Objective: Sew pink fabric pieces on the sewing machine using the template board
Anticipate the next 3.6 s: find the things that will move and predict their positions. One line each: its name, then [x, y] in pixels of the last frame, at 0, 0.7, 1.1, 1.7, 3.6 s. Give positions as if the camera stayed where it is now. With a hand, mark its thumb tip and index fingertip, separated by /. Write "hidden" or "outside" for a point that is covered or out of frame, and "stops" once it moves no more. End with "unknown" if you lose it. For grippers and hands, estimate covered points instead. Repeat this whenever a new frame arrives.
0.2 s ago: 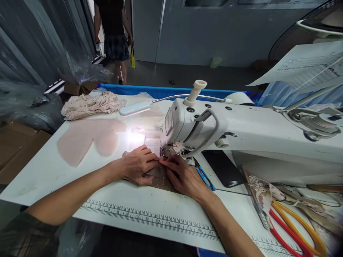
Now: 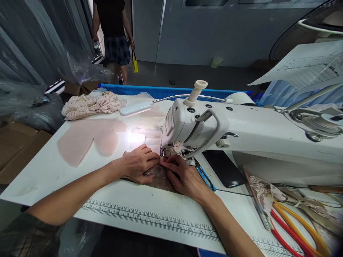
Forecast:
sheer pink fabric piece: [152, 148] [151, 139] [151, 138] [149, 128] hidden
left hand: [153, 174]/[158, 163] [157, 167]/[157, 155] [155, 164]/[157, 152] [157, 128]/[153, 131] [77, 216]/[75, 209]
right hand: [169, 169]/[159, 162] [176, 159]/[170, 161] [174, 159]/[172, 159] [176, 161]/[173, 161] unknown

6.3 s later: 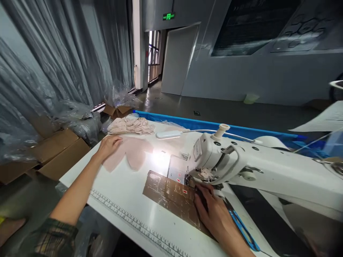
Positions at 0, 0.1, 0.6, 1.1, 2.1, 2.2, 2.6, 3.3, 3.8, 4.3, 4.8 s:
sheer pink fabric piece: hidden hidden [121, 152] [126, 152] [171, 209] [171, 210] [178, 209] [184, 209] [182, 200] [182, 198] [185, 201]
left hand: [121, 141]/[123, 141] [123, 142]/[124, 142] [125, 153]/[130, 153] [127, 147]/[131, 146] unknown
right hand: [197, 194]/[194, 184] [197, 193]/[193, 183] [181, 202]/[172, 193] [136, 159]/[135, 161] [184, 205]/[176, 197] [185, 206]/[177, 197] [178, 203]/[172, 207] [196, 211]/[196, 206] [198, 188]/[199, 197] [198, 186]/[196, 196] [200, 200]/[203, 204]

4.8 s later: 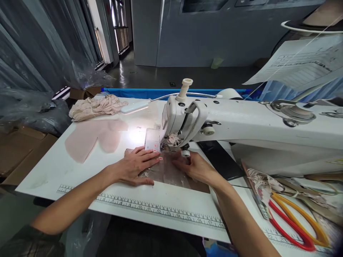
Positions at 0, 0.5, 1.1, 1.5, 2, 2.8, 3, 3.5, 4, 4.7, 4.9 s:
sheer pink fabric piece: [159, 166] [149, 167] [147, 162] [145, 161] [145, 167] [145, 170] [146, 169] [147, 169] [146, 170] [146, 169] [150, 161]
left hand: [154, 185]/[164, 161] [148, 155]/[150, 159] [147, 160]/[143, 145] [144, 154]/[142, 143] [145, 199]/[144, 196] [146, 195]/[149, 196] [146, 193]/[149, 193] [145, 194]/[146, 195] [145, 194]/[147, 195] [148, 199]/[151, 186] [152, 167]/[153, 167]
right hand: [172, 161]/[175, 162] [158, 163]/[156, 159] [165, 163]/[155, 156] [165, 164]/[155, 157] [164, 164]/[155, 156] [168, 171]/[156, 165] [168, 171]/[156, 165] [169, 171]/[157, 165] [168, 172]/[157, 169] [168, 179]/[156, 176] [169, 179]/[156, 176]

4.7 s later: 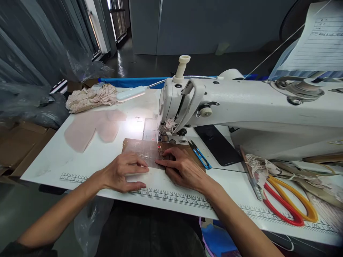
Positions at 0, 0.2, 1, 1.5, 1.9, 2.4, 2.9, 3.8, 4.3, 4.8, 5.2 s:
sheer pink fabric piece: [145, 156] [148, 149] [151, 141] [150, 142] [151, 141] [151, 139] [151, 138] [150, 145] [150, 142] [150, 145] [151, 146]
left hand: [147, 183]/[149, 171] [151, 154]/[151, 154] [155, 146]/[158, 138] [155, 146]/[159, 138] [156, 147]/[158, 138] [158, 146]/[157, 137] [158, 140]/[153, 137] [150, 158]/[150, 156] [153, 152]/[154, 154] [152, 158]/[152, 160] [153, 158]/[153, 160]
right hand: [167, 165]/[154, 163] [168, 166]/[155, 163] [167, 155]/[157, 149] [167, 155]/[157, 150] [168, 155]/[157, 150] [167, 154]/[158, 148] [167, 151]/[159, 143] unknown

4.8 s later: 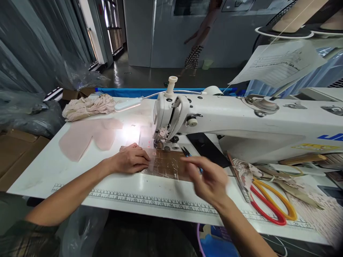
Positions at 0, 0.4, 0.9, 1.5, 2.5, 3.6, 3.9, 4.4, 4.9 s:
sheer pink fabric piece: [146, 152] [147, 152] [145, 152] [146, 149] [146, 141] [145, 132] [145, 131] [144, 128] [144, 117]
left hand: [148, 165]/[148, 167] [149, 165]/[149, 167] [148, 171]/[146, 169] [147, 174]/[148, 167] [149, 166]/[153, 154] [150, 157]/[151, 148] [148, 152]/[151, 145] [149, 148]/[152, 139] [149, 112]/[149, 111]
right hand: [178, 161]/[170, 158] [163, 156]/[154, 151] [163, 159]/[154, 153] [163, 158]/[155, 151] [162, 158]/[154, 152] [172, 144]/[171, 152] [169, 149]/[167, 154] [170, 151]/[165, 151] [170, 148]/[166, 151]

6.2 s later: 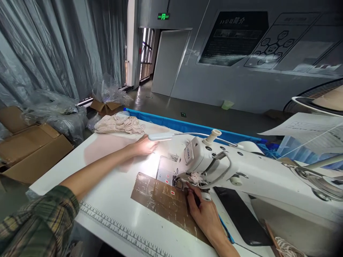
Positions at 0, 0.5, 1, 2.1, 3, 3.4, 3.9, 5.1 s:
sheer pink fabric piece: hidden hidden hidden [106, 153] [174, 249] [169, 207] [172, 200] [163, 202]
right hand: [189, 191]/[186, 187] [191, 191]/[188, 190] [190, 191]/[186, 188] [189, 192]/[184, 187] [190, 256]/[174, 244] [180, 200]/[177, 195] [186, 190]/[183, 197] [173, 211]/[176, 198]

